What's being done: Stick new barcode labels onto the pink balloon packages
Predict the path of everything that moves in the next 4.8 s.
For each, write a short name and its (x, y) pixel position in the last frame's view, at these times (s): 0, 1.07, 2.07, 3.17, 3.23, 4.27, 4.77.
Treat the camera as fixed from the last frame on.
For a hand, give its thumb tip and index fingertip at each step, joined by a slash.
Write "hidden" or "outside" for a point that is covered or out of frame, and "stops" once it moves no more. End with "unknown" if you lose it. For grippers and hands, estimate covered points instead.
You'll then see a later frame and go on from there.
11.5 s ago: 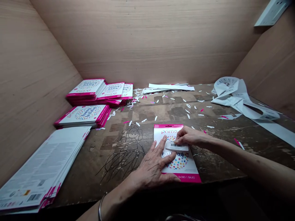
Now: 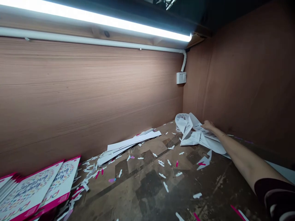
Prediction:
long strip of barcode labels: (201, 133) (195, 185) outside outside outside (293, 187) outside
right hand: (201, 125)/(203, 125) (215, 182)/(216, 187) unknown

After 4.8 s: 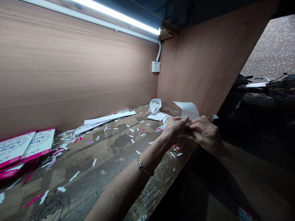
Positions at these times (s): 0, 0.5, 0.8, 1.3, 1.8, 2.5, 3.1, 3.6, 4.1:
long strip of barcode labels: (188, 114) (188, 122) (173, 117) (172, 120) (177, 116) (175, 126) (179, 125) (172, 124) (171, 121)
white barcode label: hidden (191, 137) (210, 143) (203, 144) stops
white barcode label: hidden hidden hidden hidden hidden hidden (180, 132) (204, 144) (199, 149)
left hand: (192, 117)/(191, 124) (185, 118)/(186, 122) (169, 111)/(170, 112) (167, 114)/(168, 115) (172, 109)/(173, 112) (179, 117)/(176, 121) (176, 119)/(175, 121) (167, 116)/(168, 117) (167, 119)/(167, 120)
right hand: (193, 127)/(190, 130) (193, 145)/(187, 144) (208, 140)/(211, 143) (197, 139)/(202, 142) (198, 127)/(199, 121) (183, 126)/(179, 121) (185, 134)/(181, 135) (207, 142)/(210, 146) (196, 145)/(200, 148)

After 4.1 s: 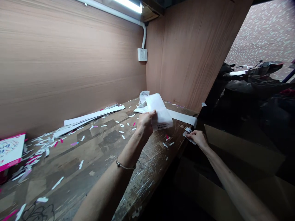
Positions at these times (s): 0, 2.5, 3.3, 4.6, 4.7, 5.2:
long strip of barcode labels: (159, 113) (164, 127) (161, 121) (161, 120) (161, 121) (162, 125)
white barcode label: hidden hidden (192, 143) (185, 149) stops
left hand: (156, 111)/(155, 112) (165, 119)/(163, 123) (156, 113)/(157, 113) (157, 108)/(160, 112) (160, 114)/(160, 118) (162, 115)/(160, 119)
right hand: (186, 134)/(189, 136) (170, 124)/(170, 128) (188, 136)/(195, 140) (169, 123)/(171, 121) (170, 122)/(170, 121) (167, 124)/(163, 122)

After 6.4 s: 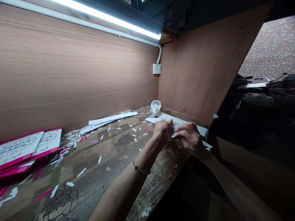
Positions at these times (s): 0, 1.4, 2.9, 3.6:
long strip of barcode labels: (174, 127) (171, 129) (174, 122) (166, 115)
white barcode label: (176, 135) (193, 162) (187, 156) (187, 156)
left hand: (173, 120)/(172, 124) (166, 119)/(165, 121) (176, 120)/(174, 124) (164, 106)/(164, 108)
right hand: (179, 134)/(177, 137) (197, 155)/(198, 158) (178, 130)/(177, 133) (192, 162)/(195, 167)

